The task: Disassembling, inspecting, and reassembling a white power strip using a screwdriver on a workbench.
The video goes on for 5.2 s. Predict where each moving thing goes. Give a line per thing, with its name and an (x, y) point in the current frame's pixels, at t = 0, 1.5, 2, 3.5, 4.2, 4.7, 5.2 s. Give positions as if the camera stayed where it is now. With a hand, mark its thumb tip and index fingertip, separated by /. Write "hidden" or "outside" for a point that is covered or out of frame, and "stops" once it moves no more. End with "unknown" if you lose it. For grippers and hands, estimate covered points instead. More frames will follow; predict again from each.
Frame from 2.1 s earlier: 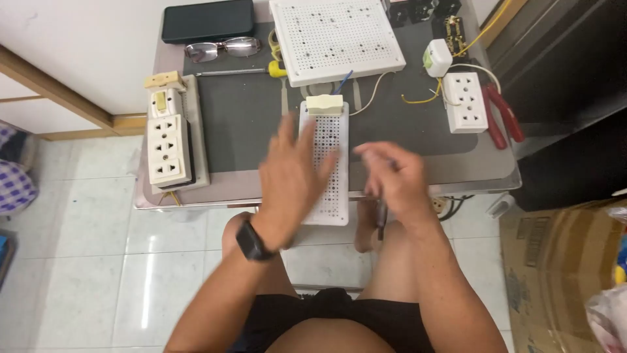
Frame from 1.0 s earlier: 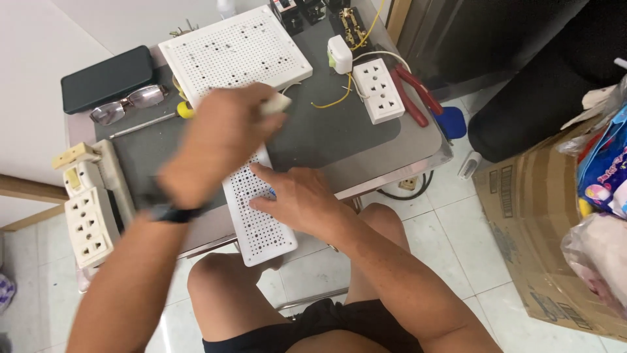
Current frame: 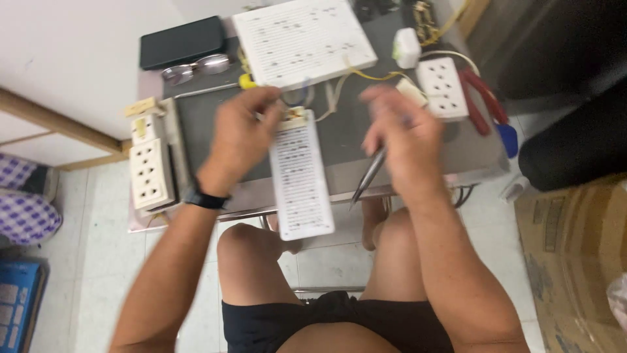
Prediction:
dark screwdriver with blue cap: (372, 169) hidden hidden (275, 103) hidden hidden hidden
narrow white perforated board: (301, 176) (299, 204) (296, 204) (306, 197) (309, 197) (309, 198) (304, 196)
cream fuse base with blue and white wires: (290, 118) (284, 147) (279, 146) (291, 136) (290, 138) (287, 137) (284, 137)
left hand: (279, 107)/(280, 95) (286, 153)/(287, 132) (282, 149)/(285, 141) (290, 147)/(287, 125) (290, 149)/(289, 117) (292, 147)/(276, 151) (287, 145)/(287, 118)
right hand: (376, 103)/(364, 98) (247, 81)/(234, 77) (232, 94)/(222, 79) (261, 97)/(256, 85) (264, 91)/(266, 79) (273, 95)/(257, 82) (254, 96)/(264, 97)

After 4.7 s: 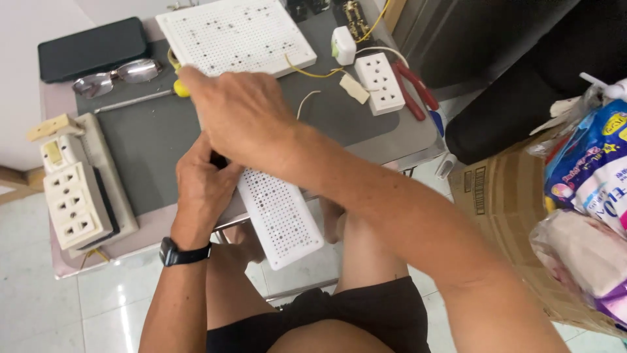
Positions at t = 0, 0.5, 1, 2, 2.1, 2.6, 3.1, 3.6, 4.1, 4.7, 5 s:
dark screwdriver with blue cap: hidden hidden (216, 115) (228, 118) (229, 116) (254, 117) (285, 174) (284, 170) (291, 166) (321, 161) (322, 162)
narrow white perforated board: (272, 204) (271, 202) (271, 202) (272, 201) (273, 200) (270, 197) (275, 192) (273, 188) (276, 188) (303, 183) (304, 183)
cream fuse base with blue and white wires: (219, 151) (213, 152) (211, 153) (218, 151) (221, 151) (216, 151) (238, 142) (226, 112) (299, 11) (402, 6) (448, 3)
left hand: (246, 154)/(228, 160) (240, 153)/(236, 124) (239, 154)/(231, 120) (242, 154)/(239, 131) (243, 153)/(237, 134) (237, 151)/(234, 138) (242, 149)/(235, 133) (218, 121)/(200, 101) (257, 27)/(254, 2) (365, 52)/(368, 54) (371, 11)/outside
right hand: (219, 101)/(198, 88) (198, 103)/(210, 104) (227, 118)/(185, 93) (213, 123)/(193, 86) (229, 110)/(194, 87) (249, 102)/(222, 69) (267, 179)/(268, 149) (265, 176)/(270, 142) (271, 171)/(275, 148) (304, 159)/(303, 159) (306, 160)/(306, 160)

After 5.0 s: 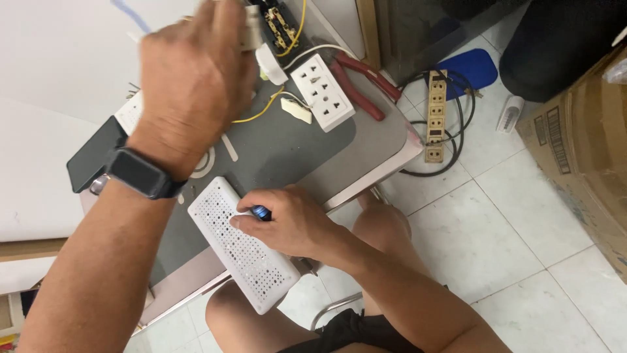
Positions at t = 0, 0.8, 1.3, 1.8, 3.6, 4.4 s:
dark screwdriver with blue cap: (261, 213) (262, 216) (264, 216) (264, 217) hidden (326, 330)
narrow white perforated board: (243, 244) (247, 253) (251, 255) (250, 255) (229, 170) (301, 90)
cream fuse base with blue and white wires: (250, 27) (286, 64) hidden hidden (275, 93) (275, 93)
left hand: (231, 45)/(234, 19) (291, 88)/(285, 71) (302, 78)/(300, 93) (299, 75)/(294, 92) (242, 255)/(249, 237) (264, 193)/(273, 178)
right hand: (236, 222)/(244, 216) (236, 227)/(245, 221) (238, 224)/(251, 227) (239, 224)/(250, 228) outside (300, 325)/(292, 304)

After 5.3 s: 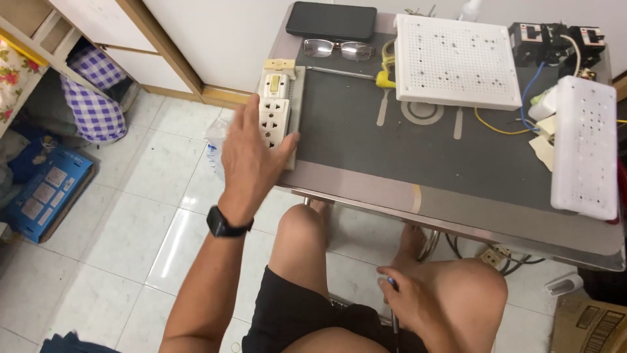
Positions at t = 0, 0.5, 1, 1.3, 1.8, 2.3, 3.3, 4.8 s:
dark screwdriver with blue cap: (394, 309) (424, 333) (514, 343) (494, 288) (450, 167) (440, 159) (428, 158) (442, 149)
power strip board with switch and fuse: (278, 114) (333, 168) (422, 167) (423, 165) stops
white three-outlet socket cover: (272, 124) (317, 180) (422, 188) stops
left hand: (294, 135)/(255, 95) (329, 201)/(307, 152) (434, 241)/(423, 166) (420, 237)/(428, 158) (415, 241)/(415, 147) (414, 240)/(413, 149) (415, 236)/(415, 147) (417, 231)/(418, 152)
right hand: (383, 280)/(376, 272) (416, 283)/(399, 270) (537, 294)/(533, 262) outside/(610, 214) (513, 121)/(480, 116) (483, 111)/(458, 105) (432, 94)/(397, 104) (446, 118)/(452, 129)

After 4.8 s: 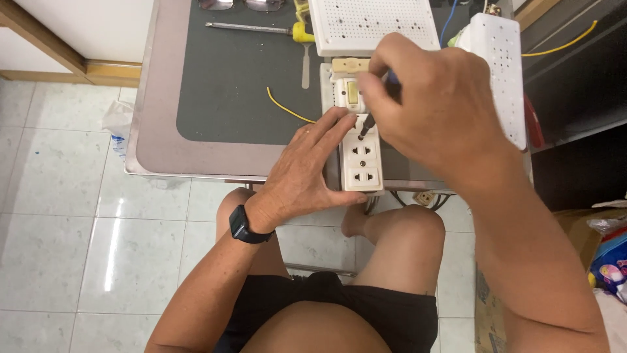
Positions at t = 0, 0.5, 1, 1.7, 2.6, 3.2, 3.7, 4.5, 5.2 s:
dark screwdriver with blue cap: (378, 108) (381, 114) (386, 114) (386, 114) (395, 107) (387, 114) (409, 127) (398, 156) (384, 145)
right hand: (377, 72)/(386, 84) (381, 76)/(371, 68) (403, 100)/(368, 61) (402, 98)/(370, 70) (402, 72)/(396, 70) (378, 99)/(378, 73) (423, 109)/(407, 90) (383, 132)/(353, 115) (393, 121)/(381, 102)

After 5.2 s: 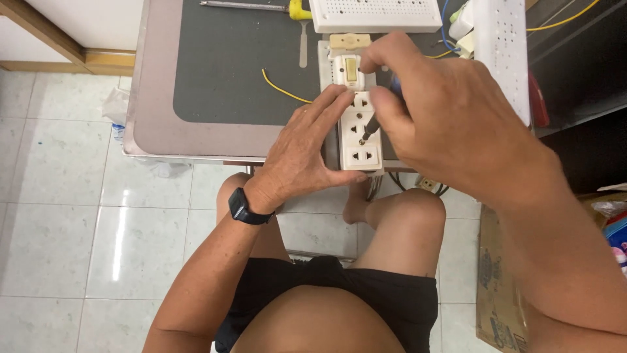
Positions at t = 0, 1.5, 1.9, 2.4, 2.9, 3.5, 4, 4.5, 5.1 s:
dark screwdriver with blue cap: (379, 116) (397, 124) (398, 124) (400, 124) (401, 123) (403, 120) (416, 106) (450, 99) (425, 106)
white three-outlet socket cover: (361, 131) (363, 130) (358, 156) (353, 158) (364, 130) (363, 129) (358, 119) (261, 84) (164, 32)
left hand: (365, 177)/(351, 92) (364, 178)/(351, 87) (368, 171)/(366, 91) (373, 170)/(366, 82) (362, 176)/(353, 89) (364, 179)/(358, 84) (363, 169)/(341, 78) (273, 126)/(243, 52) (168, 73)/outside
right hand: (389, 90)/(376, 69) (404, 93)/(377, 86) (398, 99)/(373, 89) (398, 110)/(363, 71) (398, 85)/(407, 73) (393, 108)/(395, 62) (417, 86)/(422, 42) (465, 77)/(482, 49) (453, 93)/(456, 76)

